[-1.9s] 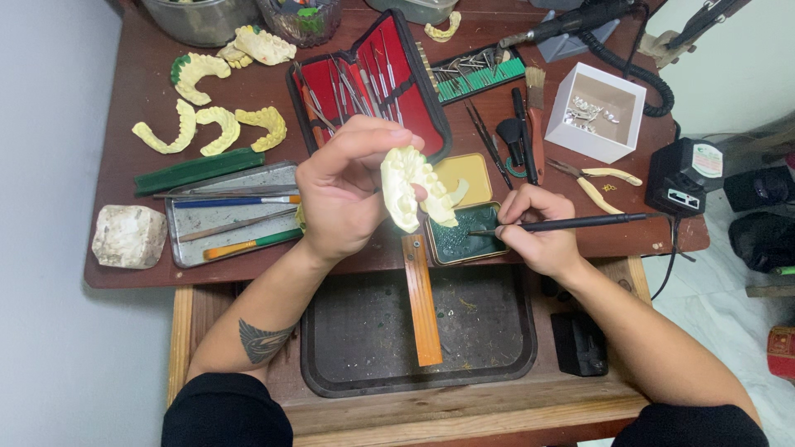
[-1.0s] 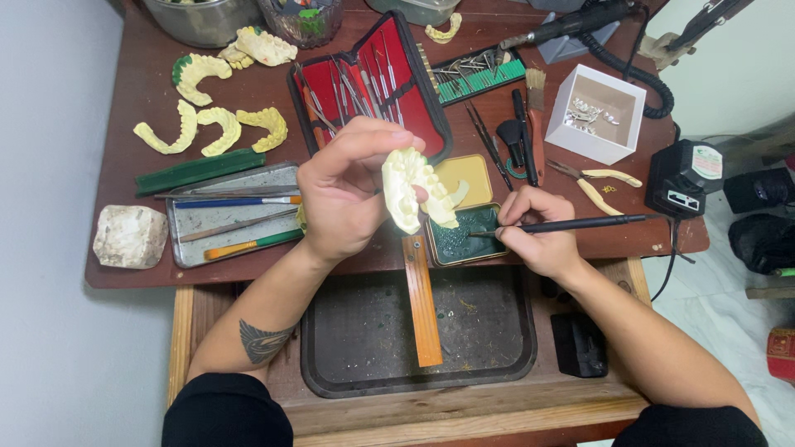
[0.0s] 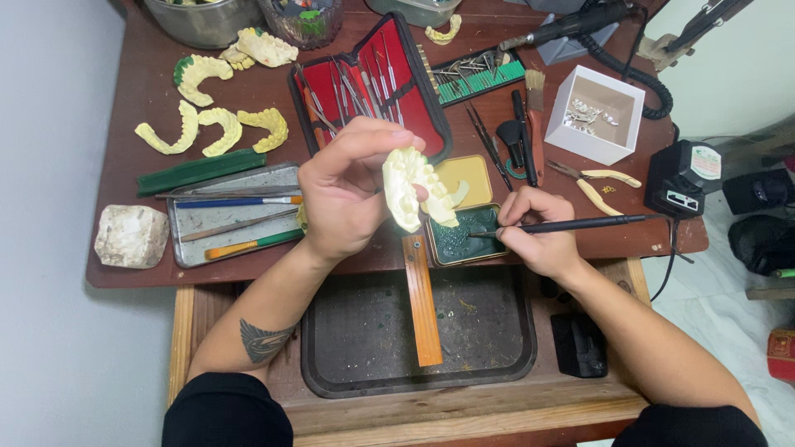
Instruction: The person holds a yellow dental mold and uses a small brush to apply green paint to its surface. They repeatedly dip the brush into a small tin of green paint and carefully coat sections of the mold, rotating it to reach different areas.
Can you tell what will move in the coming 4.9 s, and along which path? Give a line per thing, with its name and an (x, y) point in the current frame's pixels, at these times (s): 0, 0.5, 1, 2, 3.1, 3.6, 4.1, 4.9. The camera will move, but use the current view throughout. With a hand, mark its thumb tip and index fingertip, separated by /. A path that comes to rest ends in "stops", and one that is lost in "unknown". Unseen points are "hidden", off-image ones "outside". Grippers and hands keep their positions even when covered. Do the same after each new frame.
yellow dental mold with a green-coated tooth: (416, 184) (416, 184) (415, 185) (415, 185) (442, 347) (451, 357) stops
black-handled wax pen with a metal tip: (560, 225) (561, 225) (561, 225) (561, 226) (670, 354) (648, 365) (637, 361) (634, 362)
left hand: (426, 192)/(408, 144) (428, 192)/(408, 143) (429, 192)/(408, 144) (428, 192)/(409, 144) (464, 344)/(419, 324) (470, 348)/(424, 326) (470, 351)/(424, 333) (469, 358)/(427, 338)
right hand: (498, 228)/(514, 228) (498, 227)/(512, 227) (498, 226)/(513, 227) (496, 228)/(513, 228) (580, 340)/(623, 322) (562, 343)/(601, 335) (544, 340)/(585, 332) (542, 343)/(580, 331)

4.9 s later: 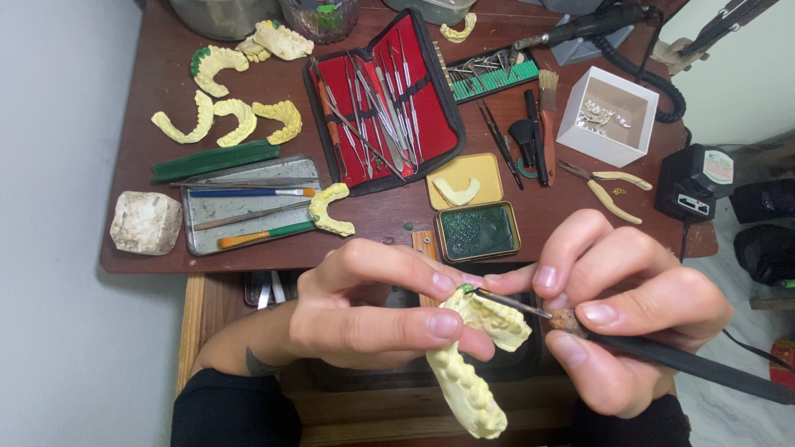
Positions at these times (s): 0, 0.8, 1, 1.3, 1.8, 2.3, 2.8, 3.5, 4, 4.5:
left hand: (484, 348)/(448, 323) (483, 346)/(446, 326) (484, 347)/(447, 326) (486, 351)/(448, 327) (482, 352)/(445, 328) (479, 354)/(446, 326) (482, 355)/(443, 329) (478, 360)/(445, 334) (481, 360)/(444, 334) (479, 366)/(444, 336)
right hand: (559, 334)/(600, 320) (559, 333)/(603, 320) (556, 333)/(603, 320) (560, 335)/(603, 322) (560, 337)/(604, 325) (564, 335)/(610, 327) (558, 335)/(606, 322) (565, 339)/(607, 332) stops

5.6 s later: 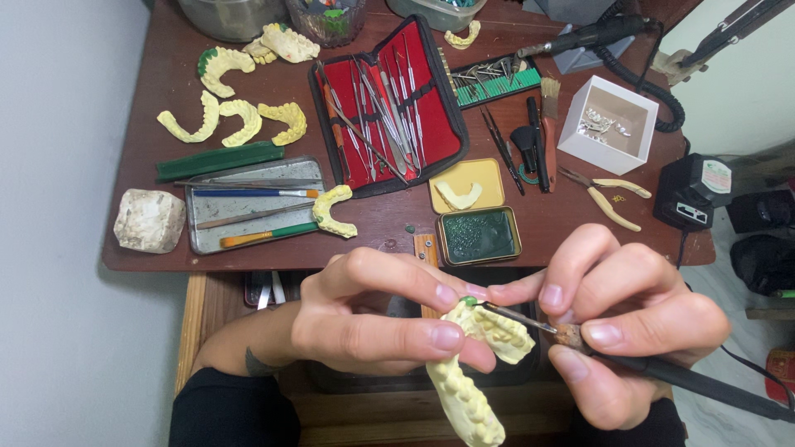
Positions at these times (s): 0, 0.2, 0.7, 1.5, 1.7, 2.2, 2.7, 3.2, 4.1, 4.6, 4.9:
yellow dental mold with a green-coated tooth: (470, 355) (469, 355) (469, 356) (468, 358) (459, 353) (399, 333) (402, 313) (405, 303) (442, 237) (447, 227) (442, 208)
black-handled wax pen with a metal tip: (656, 368) (655, 367) (656, 369) (662, 373) (685, 367) (707, 284) (602, 225) (575, 251) (565, 246) stops
left hand: (478, 363)/(449, 339) (478, 364)/(447, 337) (479, 360)/(448, 337) (483, 364)/(445, 340) (481, 354)/(443, 318) (425, 347)/(431, 274) (429, 327)/(431, 265) (417, 300)/(423, 274) (464, 250)/(463, 207) (458, 244)/(451, 208) (458, 225)/(445, 190)
right hand: (563, 347)/(614, 341) (565, 347)/(613, 340) (566, 347)/(613, 340) (571, 349)/(619, 343) (600, 345)/(646, 335) (652, 277)/(692, 255) (520, 216)/(539, 205) (518, 235)/(533, 233) (502, 237)/(517, 239) stops

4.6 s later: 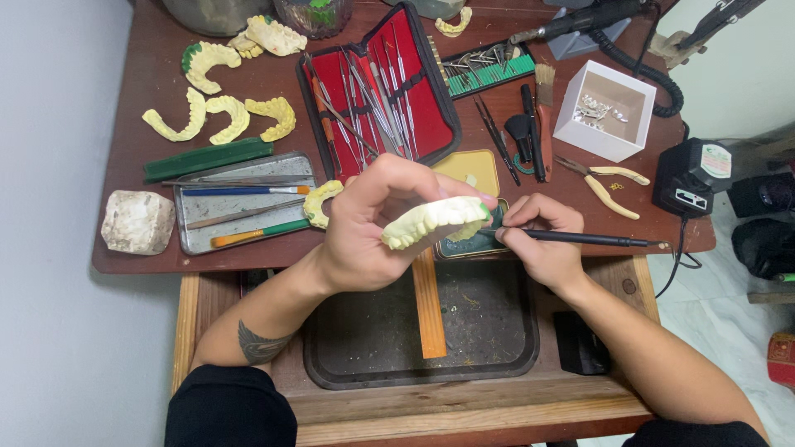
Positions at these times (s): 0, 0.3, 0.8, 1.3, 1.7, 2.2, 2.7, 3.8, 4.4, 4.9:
yellow dental mold with a green-coated tooth: (436, 221) (432, 202) (428, 196) (424, 171) (433, 146) (431, 144) (434, 147) (440, 153) (446, 203) (446, 300)
black-handled wax pen with a metal tip: (562, 236) (561, 236) (561, 236) (560, 237) (561, 237) (560, 237) (561, 238) (561, 238) (695, 264) (711, 360)
left hand: (449, 239)/(441, 202) (449, 218)/(435, 184) (440, 215)/(427, 183) (442, 182)/(413, 158) (399, 121)/(411, 136) (411, 134)/(421, 132) (415, 158)/(425, 129) (423, 172)/(428, 139) (422, 235)/(434, 195) (407, 318)/(438, 282)
right hand: (499, 229)/(513, 231) (498, 228)/(513, 232) (498, 229)/(512, 232) (497, 229)/(512, 232) (497, 229)/(513, 232) (498, 228)/(513, 232) (498, 229)/(514, 232) (497, 229)/(512, 233) (624, 256)/(659, 233) (625, 344)/(679, 329)

